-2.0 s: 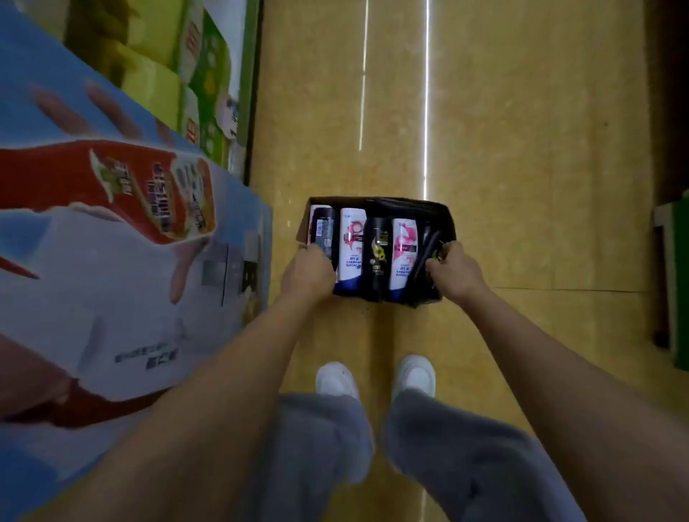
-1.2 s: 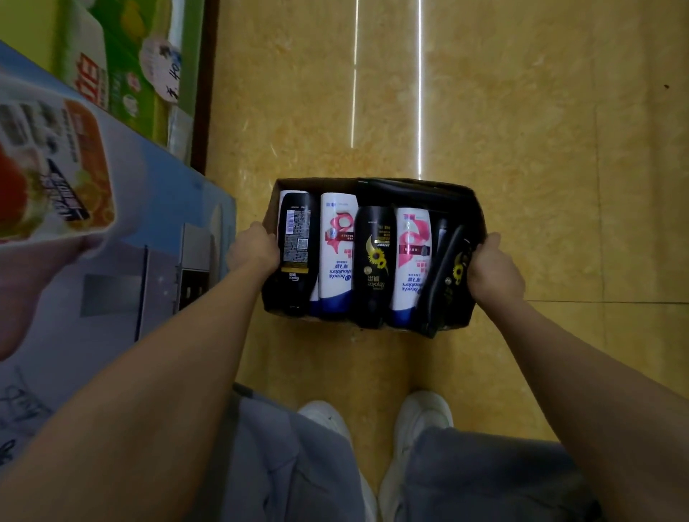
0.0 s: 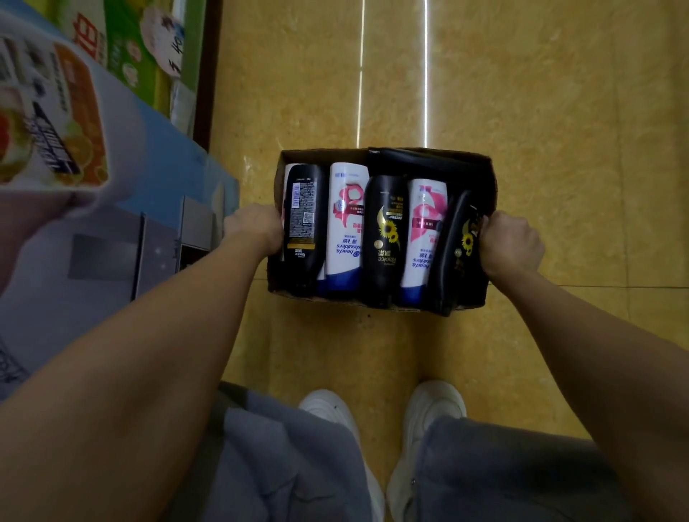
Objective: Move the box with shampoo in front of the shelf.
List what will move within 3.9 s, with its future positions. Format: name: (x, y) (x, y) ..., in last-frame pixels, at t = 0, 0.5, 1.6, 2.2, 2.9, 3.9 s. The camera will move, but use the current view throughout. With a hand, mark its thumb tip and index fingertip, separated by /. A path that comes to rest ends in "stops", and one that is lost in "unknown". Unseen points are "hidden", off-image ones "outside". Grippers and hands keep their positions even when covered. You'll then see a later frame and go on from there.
open cardboard box: (382, 229) (382, 229) (459, 172) hidden hidden hidden
left hand: (276, 224)/(268, 223) (279, 208)/(262, 218) (81, 119)/(112, 139) unknown
right hand: (489, 211)/(494, 228) (489, 209)/(499, 228) outside unknown

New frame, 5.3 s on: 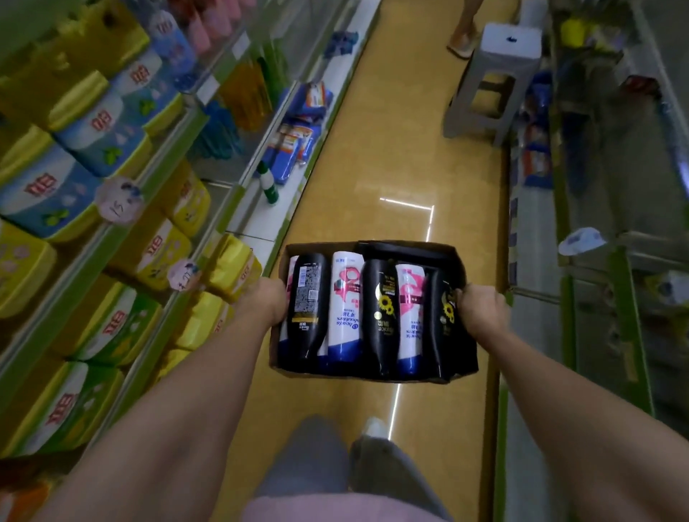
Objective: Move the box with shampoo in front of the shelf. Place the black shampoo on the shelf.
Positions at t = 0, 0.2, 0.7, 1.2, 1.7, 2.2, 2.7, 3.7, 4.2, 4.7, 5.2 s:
open cardboard box: (374, 312) (380, 259) (371, 160) (354, 103) (321, 102) (314, 143) (319, 209) (320, 252) stops
black shampoo bottle: (381, 315) (381, 315) (381, 315) (381, 315) (381, 315) (381, 315) (381, 315) (381, 315) (381, 315) (381, 315) (321, 245)
black shampoo bottle: (444, 322) (444, 322) (444, 322) (444, 322) (444, 322) (444, 322) (444, 322) (444, 322) (444, 322) (444, 322) (328, 227)
left hand: (283, 290)/(273, 297) (293, 246)/(288, 250) (301, 148)/(295, 156) (292, 117)/(286, 124) (272, 122)/(270, 131) (298, 173)/(293, 182) (301, 237)/(300, 245) (307, 280)/(307, 285) (305, 266)/(295, 268) (326, 249)/(322, 235) (320, 246)/(317, 238)
right hand: (459, 287)/(458, 305) (459, 232)/(458, 249) (435, 130)/(436, 145) (402, 60)/(399, 70) (352, 59)/(350, 69) (318, 99)/(323, 107) (323, 171)/(328, 176) (325, 219)/(325, 223) (325, 223)/(322, 218) (338, 231)/(324, 235) (333, 229)/(321, 234)

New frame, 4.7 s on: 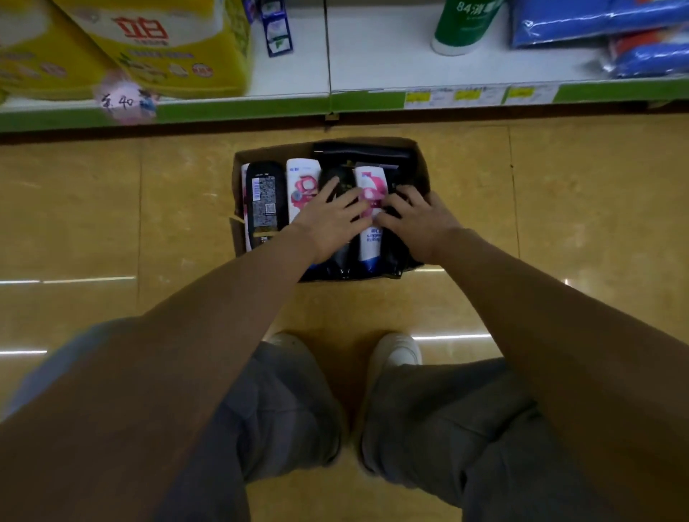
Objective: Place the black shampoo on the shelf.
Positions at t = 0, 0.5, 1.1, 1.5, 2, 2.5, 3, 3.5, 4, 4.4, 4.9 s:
black shampoo bottle: (341, 220) (331, 213) (327, 96) outside hidden hidden hidden hidden hidden hidden hidden
black shampoo bottle: (399, 228) (396, 218) (418, 103) outside hidden hidden hidden hidden hidden hidden hidden
left hand: (330, 232)/(371, 206) (325, 211)/(352, 195) (293, 152)/(297, 53) outside unknown
right hand: (401, 245)/(374, 211) (392, 230)/(369, 201) (439, 85)/(443, 34) outside unknown

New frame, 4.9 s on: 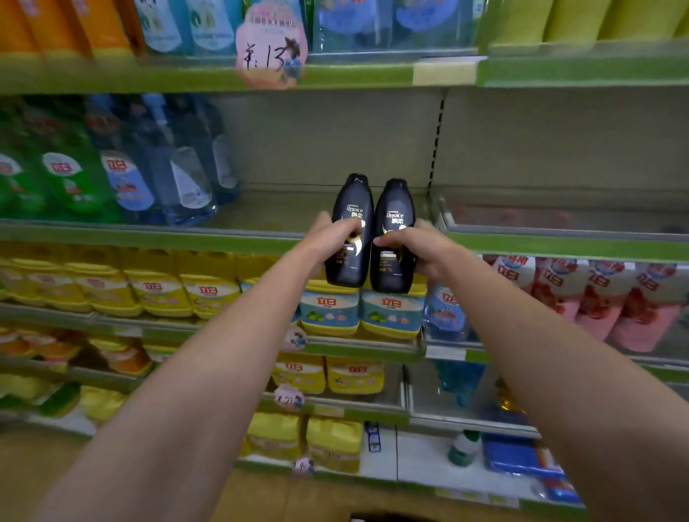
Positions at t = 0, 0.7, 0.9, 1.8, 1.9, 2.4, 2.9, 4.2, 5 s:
black shampoo bottle: (350, 229) (366, 202) (356, 195) (273, 182) (273, 180) (274, 170) (279, 165) hidden (292, 186)
black shampoo bottle: (393, 236) (406, 215) (394, 205) (303, 189) (302, 185) (293, 177) (292, 175) (275, 180) (275, 180)
left hand: (361, 227)/(343, 225) (375, 201)/(363, 198) (363, 194)/(353, 190) (280, 186)/(272, 178) (277, 187)/(270, 176) (277, 180)/(270, 165) (282, 175)/(279, 161) (266, 201)/(260, 190) (374, 307)/(365, 290)
right hand: (371, 245)/(388, 231) (386, 221)/(398, 210) (370, 211)/(384, 201) (283, 194)/(301, 184) (283, 191)/(300, 184) (277, 188)/(292, 169) (274, 188)/(292, 168) (296, 211)/(312, 191) (399, 310)/(407, 288)

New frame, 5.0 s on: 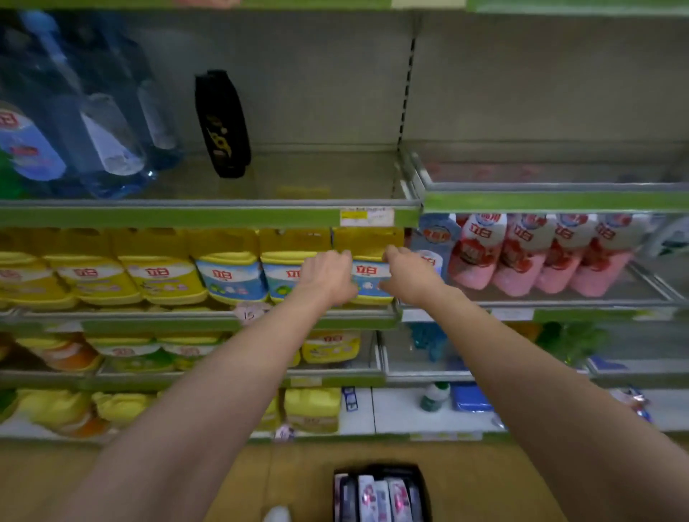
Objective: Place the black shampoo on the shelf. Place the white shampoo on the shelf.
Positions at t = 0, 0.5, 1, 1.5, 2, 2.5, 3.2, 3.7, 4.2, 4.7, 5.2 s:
black shampoo bottle: (348, 499) (348, 499) (348, 499) (348, 499) (348, 499) (350, 502) (339, 500) (337, 480) (334, 448) (346, 405) (347, 346)
white shampoo bottle with blue cap: (367, 499) (367, 499) (367, 499) (367, 499) (367, 499) (368, 503) outside (384, 508) (392, 471) (395, 417) (413, 353)
left hand: (352, 278)/(341, 259) (382, 366)/(376, 350) (355, 459)/(354, 440) (350, 513)/(347, 494) outside/(344, 512) (346, 510)/(359, 497) (344, 510)/(350, 498) (340, 491)/(344, 463) (343, 456)/(333, 443) (361, 404)/(344, 400) (367, 340)/(350, 342)
right hand: (379, 278)/(386, 255) (405, 368)/(414, 345) (386, 474)/(399, 453) (376, 516)/(386, 500) outside/(364, 503) (368, 509)/(358, 490) outside/(378, 515) (385, 519)/(386, 496) (393, 483)/(394, 462) (376, 422)/(391, 421) (394, 354)/(410, 357)

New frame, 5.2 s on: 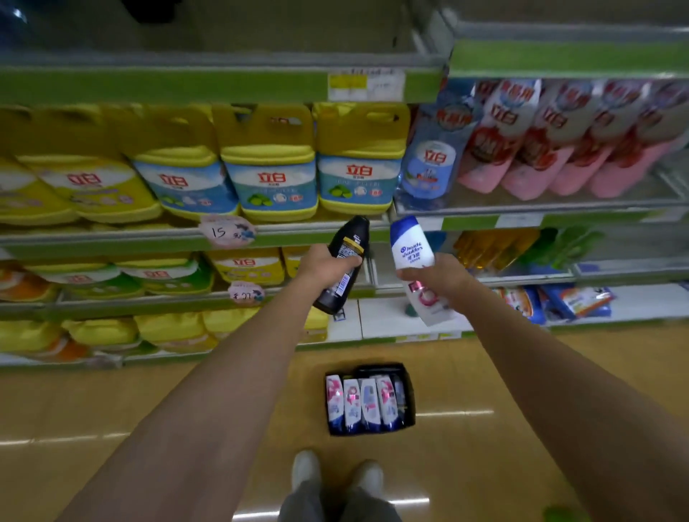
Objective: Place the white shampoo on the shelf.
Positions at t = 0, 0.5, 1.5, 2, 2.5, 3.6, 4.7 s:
black shampoo bottle: (342, 265) (368, 198) (280, 13) outside outside outside outside
white shampoo bottle with blue cap: (420, 270) (450, 194) (363, 25) outside outside outside outside
left hand: (364, 258)/(343, 259) (400, 188)/(381, 189) outside outside outside outside outside
right hand: (397, 272)/(413, 273) (419, 199)/(437, 195) (322, 19)/(340, 27) outside outside outside outside

